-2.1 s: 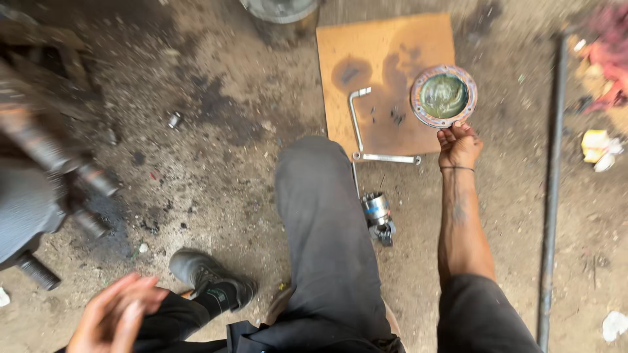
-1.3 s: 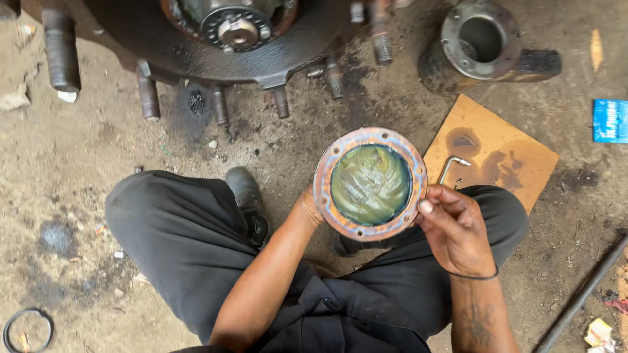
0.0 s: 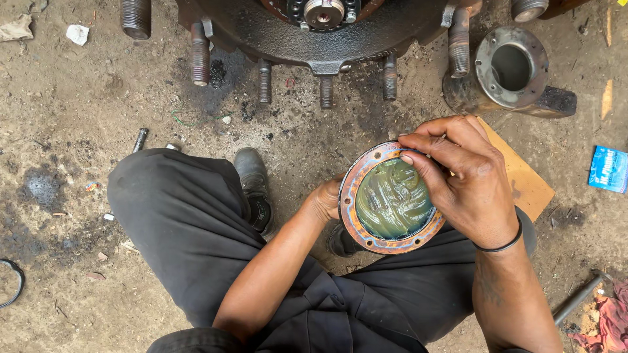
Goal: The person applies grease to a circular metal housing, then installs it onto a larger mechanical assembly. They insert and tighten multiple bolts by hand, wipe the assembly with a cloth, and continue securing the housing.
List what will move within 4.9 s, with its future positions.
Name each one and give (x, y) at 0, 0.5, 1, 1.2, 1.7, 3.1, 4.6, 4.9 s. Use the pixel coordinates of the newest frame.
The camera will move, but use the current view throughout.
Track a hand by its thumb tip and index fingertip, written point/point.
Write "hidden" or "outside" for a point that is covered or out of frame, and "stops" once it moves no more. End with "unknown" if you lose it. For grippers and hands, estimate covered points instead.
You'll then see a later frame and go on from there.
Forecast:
round grease-filled metal hub cap: (391, 198) (389, 202) (379, 199) (329, 191) (280, 189) (350, 202) (409, 200) (410, 196)
left hand: (349, 189)/(378, 180) (353, 188)/(389, 179) (360, 181)/(375, 162) (317, 175)/(331, 154) (280, 159)/(288, 143) (331, 174)/(340, 171) (385, 158)/(413, 162) (386, 156)/(414, 159)
right hand: (407, 158)/(405, 138) (408, 162)/(401, 146) (444, 150)/(449, 124) (614, 188)/(623, 180) (464, 250)/(460, 249) (467, 209)/(469, 210) (475, 223)/(485, 205) (470, 219)/(483, 197)

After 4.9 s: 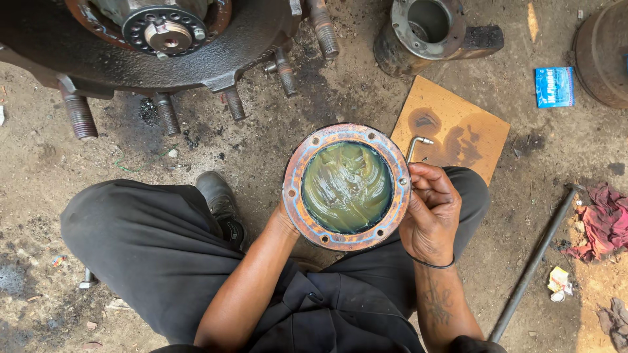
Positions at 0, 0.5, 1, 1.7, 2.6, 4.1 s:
round grease-filled metal hub cap: (346, 186) (349, 181) (345, 169) (332, 186) (332, 186) (323, 166)
small metal bolt: hidden (405, 177) (395, 163) (349, 175) (348, 174) (364, 144)
left hand: (321, 153)/(350, 147) (297, 187)/(335, 164) (300, 167)/(325, 157) (342, 176)/(343, 167) (314, 157)/(313, 151) (309, 220)/(260, 121)
right hand: (406, 191)/(413, 167) (408, 187)/(411, 160) (399, 173)/(406, 144) (348, 180)/(356, 157) (348, 181)/(355, 159) (368, 152)/(367, 137)

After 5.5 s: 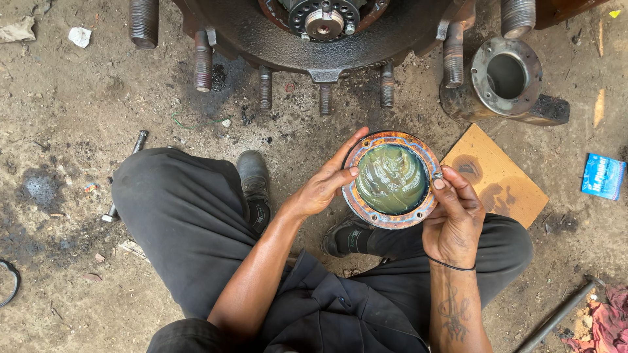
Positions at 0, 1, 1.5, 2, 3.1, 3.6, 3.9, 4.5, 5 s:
round grease-filled metal hub cap: (391, 179) (394, 177) (396, 175) (377, 149) (331, 40) (336, 23) (335, 27) (337, 24) (339, 20)
small metal bolt: (437, 176) (443, 174) (447, 169) (440, 125) outside outside outside outside outside
left hand: (357, 171)/(363, 132) (338, 156)/(340, 116) (343, 163)/(348, 154) (309, 137)/(311, 136) (309, 80)/(305, 77) (319, 65)/(315, 63) (323, 64)/(319, 66) (323, 63)/(318, 62) (327, 59)/(324, 58)
right hand: (439, 184)/(446, 169) (447, 184)/(453, 169) (452, 181)/(456, 165) (461, 150)/(459, 122) (390, 5)/outside outside outside outside outside

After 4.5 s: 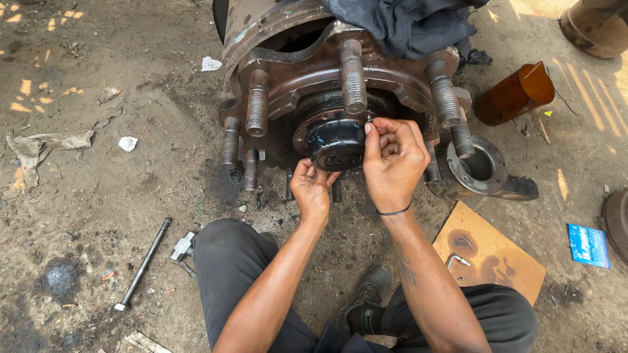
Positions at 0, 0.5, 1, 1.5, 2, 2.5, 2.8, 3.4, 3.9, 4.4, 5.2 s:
right hand: (369, 125)/(375, 123) (365, 119)/(372, 124) (372, 123)/(378, 119) (372, 119)/(376, 122) (379, 115)/(377, 125) (368, 116)/(377, 122) (375, 112)/(379, 122) (367, 117)/(381, 124) (376, 105)/(381, 122) (371, 113)/(376, 126) (363, 119)/(377, 125)

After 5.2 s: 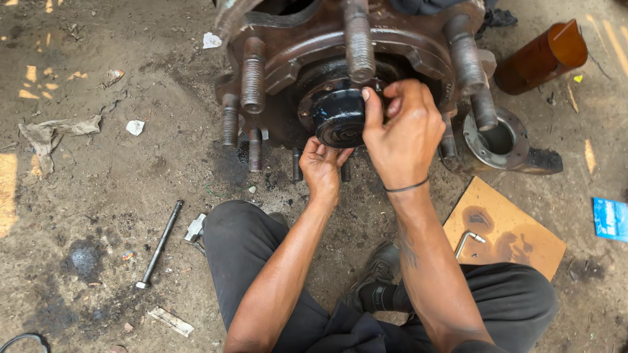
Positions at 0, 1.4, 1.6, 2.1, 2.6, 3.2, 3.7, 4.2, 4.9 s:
round grease-filled metal hub cap: (339, 115) hidden hidden hidden (324, 106) (345, 113) (338, 110) (342, 111) (346, 110)
small metal bolt: hidden hidden hidden hidden hidden (397, 122) (386, 109) stops
left hand: (336, 139)/(333, 140) (275, 151)/(273, 137) (278, 148)/(274, 137) (253, 148)/(247, 140) (319, 139)/(314, 135) (333, 136)/(330, 136) stops
right hand: (372, 91)/(388, 97) (541, 308)/(536, 308) (486, 304)/(487, 302) (482, 294)/(487, 295) (540, 271)/(552, 266) (397, 132)/(405, 124) (387, 119)/(391, 114) (388, 117)/(390, 113) (397, 112)/(382, 120)

